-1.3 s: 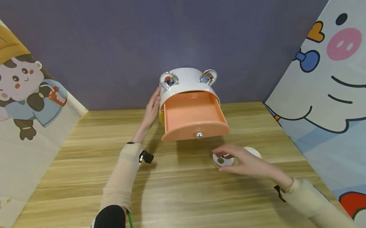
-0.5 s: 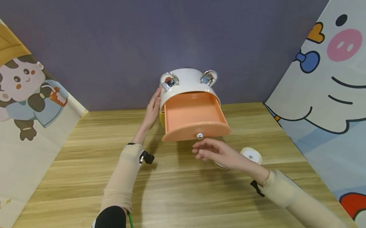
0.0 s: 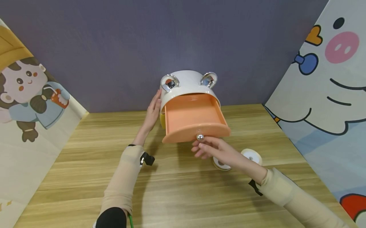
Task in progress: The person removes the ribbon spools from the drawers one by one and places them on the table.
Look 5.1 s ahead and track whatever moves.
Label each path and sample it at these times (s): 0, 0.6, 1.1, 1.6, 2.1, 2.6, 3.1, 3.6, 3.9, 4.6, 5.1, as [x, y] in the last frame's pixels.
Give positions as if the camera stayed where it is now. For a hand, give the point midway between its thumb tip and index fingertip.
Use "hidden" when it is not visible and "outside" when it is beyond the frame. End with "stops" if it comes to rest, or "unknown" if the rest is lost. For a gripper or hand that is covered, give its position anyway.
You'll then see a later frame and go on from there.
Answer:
orange drawer with silver knob: [196, 121] [196, 119] [196, 118] [195, 115] [194, 113] [193, 111] [192, 107] [190, 105] stops
right hand: [198, 146] [198, 141] [198, 137] [197, 131] [197, 125] [194, 119] [193, 115] [191, 112] [191, 110] [192, 113] [194, 125]

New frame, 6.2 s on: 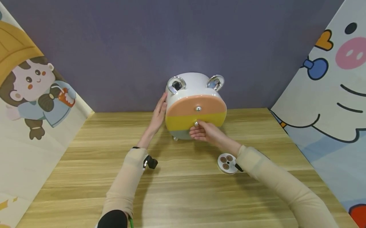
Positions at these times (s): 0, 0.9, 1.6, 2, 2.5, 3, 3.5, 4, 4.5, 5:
yellow drawer with silver knob: [196, 122] [196, 122] [196, 124] [197, 125] [198, 127] [199, 130] [200, 133] [201, 136] [202, 138] [202, 140]
green ribbon spool: hidden hidden hidden [198, 118] [199, 123] [199, 128] [201, 133] [202, 137] [203, 140] [203, 143]
right hand: [195, 126] [196, 126] [197, 130] [197, 133] [199, 138] [200, 144] [201, 151] [202, 157] [203, 161] [204, 166]

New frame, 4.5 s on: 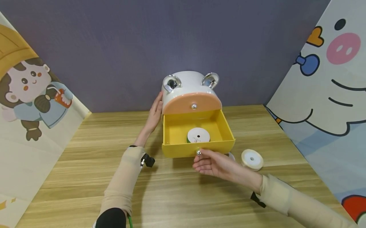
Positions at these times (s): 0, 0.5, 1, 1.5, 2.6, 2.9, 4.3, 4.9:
right hand: [199, 157] [200, 161] [199, 163] [198, 167] [201, 134] [203, 139] [199, 142] [199, 140]

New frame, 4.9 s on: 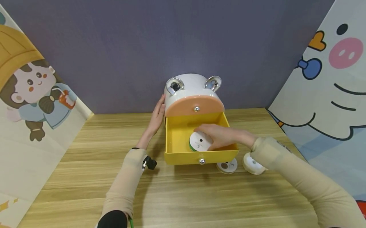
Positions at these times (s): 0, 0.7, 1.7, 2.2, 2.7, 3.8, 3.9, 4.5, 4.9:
green ribbon spool: [201, 141] [205, 130] [244, 137] [260, 151] [257, 165] [232, 189] stops
right hand: [202, 142] [206, 132] [245, 139] [261, 153] [258, 168] [232, 190] stops

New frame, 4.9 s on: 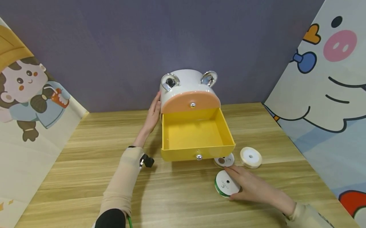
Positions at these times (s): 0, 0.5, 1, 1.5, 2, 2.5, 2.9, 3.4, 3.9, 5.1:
yellow drawer with silver knob: [197, 136] [197, 136] [197, 136] [197, 135] [197, 135] [197, 135] [197, 134] [198, 133] [196, 129] [193, 124]
right hand: [228, 183] [231, 181] [216, 175] [198, 162] [196, 159] [197, 160] [197, 158] [199, 154] [197, 147] [194, 133]

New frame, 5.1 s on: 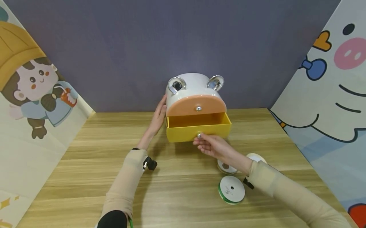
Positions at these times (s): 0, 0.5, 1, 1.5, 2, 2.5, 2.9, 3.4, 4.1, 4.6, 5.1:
right hand: [199, 137] [198, 133] [197, 129] [196, 126] [196, 125] [198, 135] [196, 139] [193, 138] [194, 138] [195, 142] [195, 148]

